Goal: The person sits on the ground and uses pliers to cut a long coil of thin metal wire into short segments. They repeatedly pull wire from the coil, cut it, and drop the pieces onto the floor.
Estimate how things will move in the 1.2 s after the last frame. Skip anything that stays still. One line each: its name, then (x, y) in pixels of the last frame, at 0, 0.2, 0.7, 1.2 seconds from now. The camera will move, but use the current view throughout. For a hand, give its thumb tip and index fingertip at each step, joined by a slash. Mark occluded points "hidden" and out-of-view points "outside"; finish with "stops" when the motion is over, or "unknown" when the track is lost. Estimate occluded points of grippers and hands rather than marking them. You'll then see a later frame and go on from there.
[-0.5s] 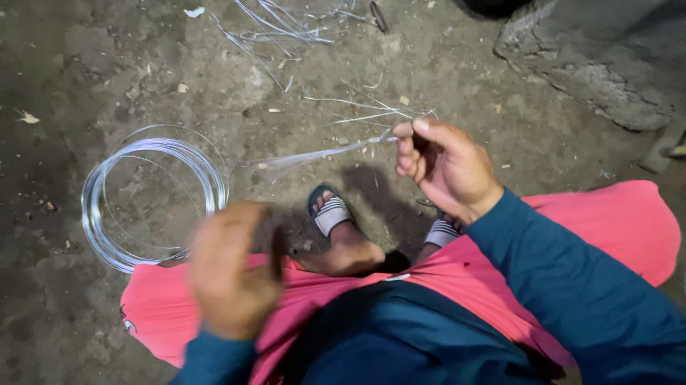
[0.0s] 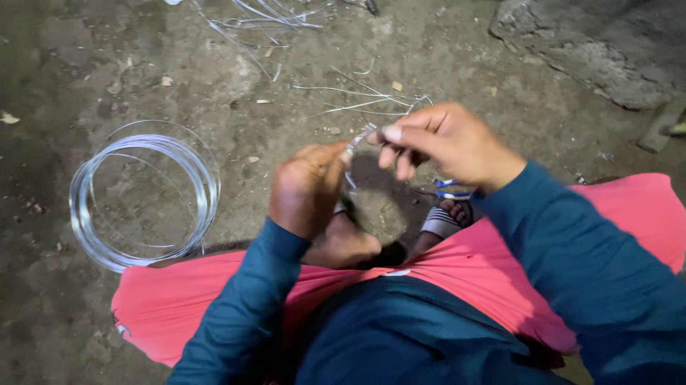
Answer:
thin metal wire segment: (349, 155) (332, 143) (310, 225) (335, 186)
left hand: (343, 156)/(346, 142) (329, 149)/(328, 137) (326, 172)/(333, 165) (332, 177)/(344, 190)
right hand: (399, 130)/(380, 142) (433, 120)/(429, 123) (389, 162)/(383, 154) (352, 170)/(351, 164)

